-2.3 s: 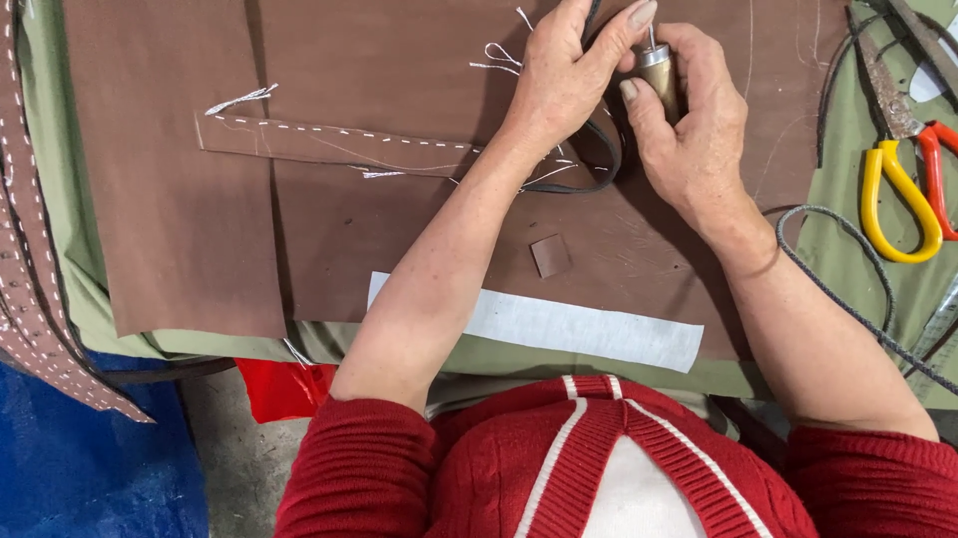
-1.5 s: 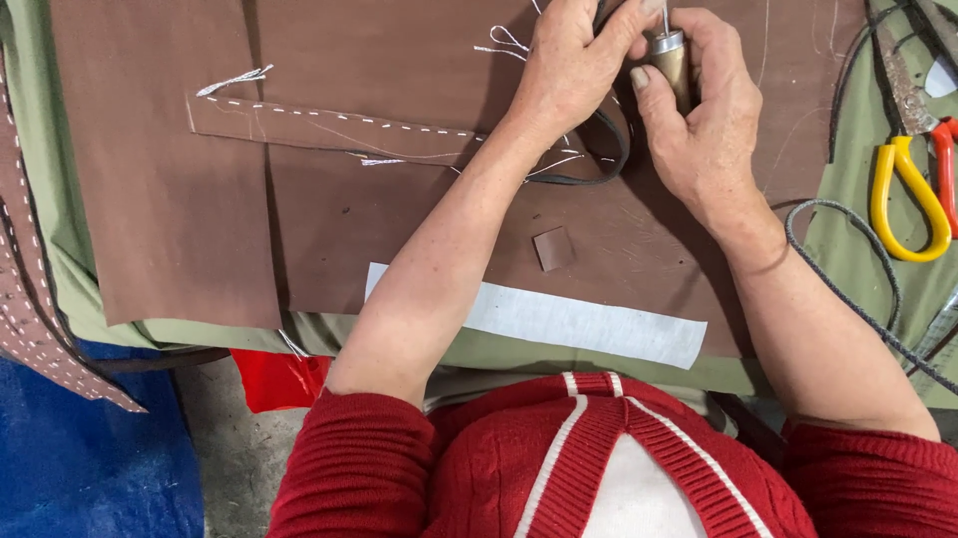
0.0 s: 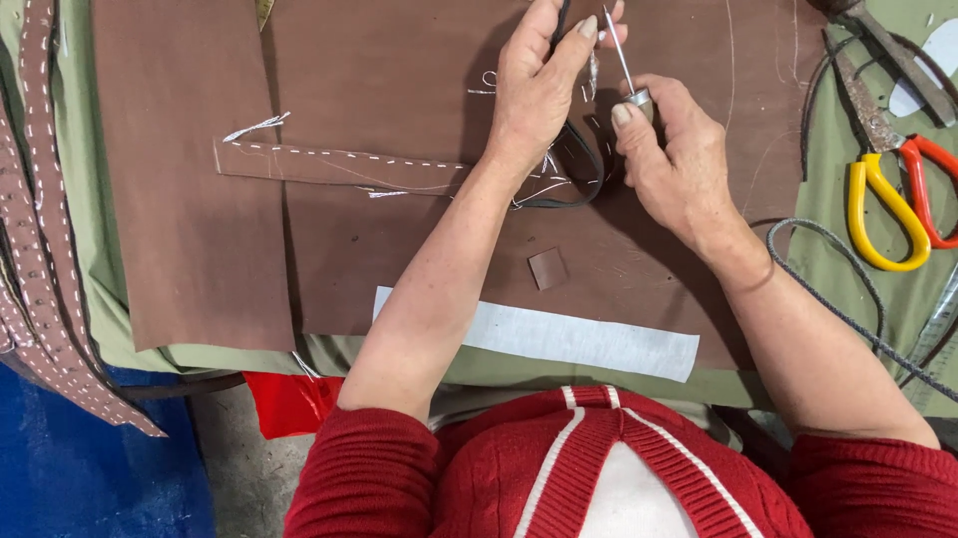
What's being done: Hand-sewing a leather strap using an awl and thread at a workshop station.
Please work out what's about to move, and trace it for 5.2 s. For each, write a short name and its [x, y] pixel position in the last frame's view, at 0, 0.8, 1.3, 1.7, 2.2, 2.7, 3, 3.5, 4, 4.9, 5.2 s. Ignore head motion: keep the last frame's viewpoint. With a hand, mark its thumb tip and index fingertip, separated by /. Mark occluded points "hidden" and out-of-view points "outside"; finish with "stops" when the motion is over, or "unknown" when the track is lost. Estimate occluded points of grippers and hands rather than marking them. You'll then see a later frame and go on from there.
brown leather strap with white stitching: [557, 190] [558, 192] [557, 193] [556, 192] [557, 191] [556, 192] [551, 194] [546, 195] [538, 201] [520, 212] [529, 229]
left hand: [592, 21]/outside [588, 22]/outside [578, 19]/outside [574, 15]/outside [572, 22]/outside [574, 23]/[601, 15] outside/[590, 5] [574, 3]/outside [571, 5]/outside [577, 9]/outside [594, 17]/outside
right hand: [623, 107]/[621, 92] [623, 110]/[620, 95] [625, 108]/[621, 93] [620, 113]/[616, 98] [615, 118]/[615, 102] [611, 127]/[616, 103] [615, 119]/[616, 103] [618, 116]/[618, 101] [613, 120]/[614, 105] [609, 128]/[616, 95] [617, 123]/[628, 86]

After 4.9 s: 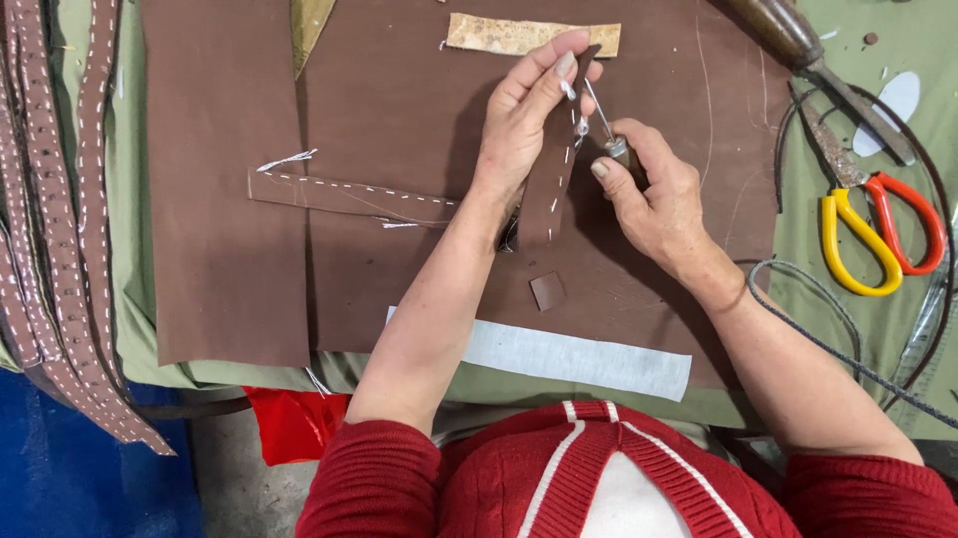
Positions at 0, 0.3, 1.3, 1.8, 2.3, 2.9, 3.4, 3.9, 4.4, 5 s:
brown leather strap with white stitching: [524, 236] [532, 249] [565, 264] [566, 263] [567, 263] [592, 245] [584, 173] [583, 62] [588, 3] outside
wooden-handled awl: [615, 146] [623, 141] [649, 161] [645, 162] [653, 168] [655, 174] [636, 57] outside hidden hidden
left hand: [572, 65]/[587, 40] [586, 72]/[603, 43] [636, 108]/[632, 59] [647, 108]/[625, 75] [677, 128]/[644, 143] [653, 131]/[637, 145] outside/[633, 14] outside outside outside
right hand: [603, 163]/[608, 135] [609, 159]/[618, 128] [696, 65]/[672, 129] [676, 67]/[690, 135] [688, 68]/[648, 83] [690, 78]/[648, 111] outside outside outside outside

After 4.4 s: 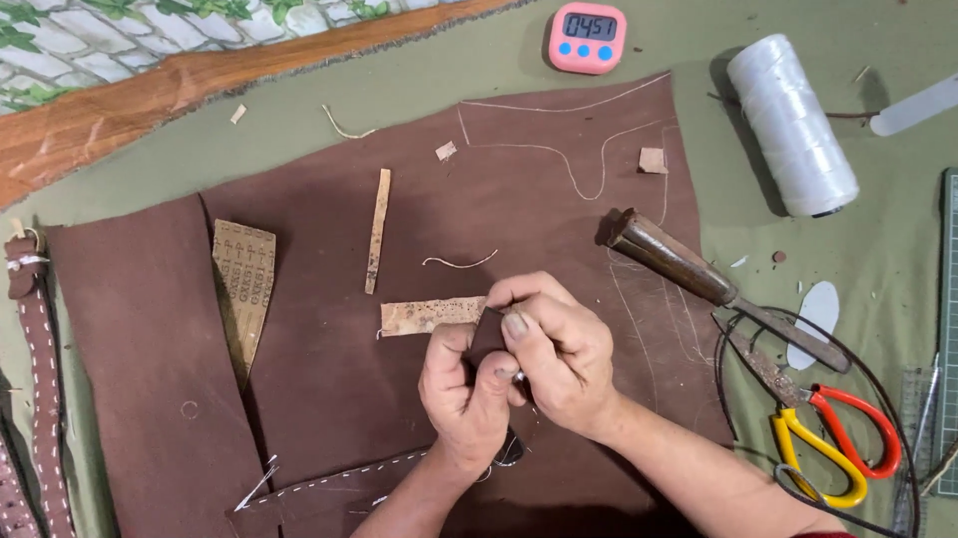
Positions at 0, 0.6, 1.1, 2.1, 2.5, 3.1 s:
left hand: [505, 361]/[491, 352] [516, 365]/[502, 317] [533, 358]/[513, 314] [540, 362]/[515, 312] [540, 373]/[513, 317] [536, 375]/[518, 313]
right hand: [516, 318]/[514, 351] [523, 322]/[525, 361] [513, 314]/[534, 364] [522, 309]/[544, 362] [523, 311]/[542, 363] [533, 311]/[529, 345]

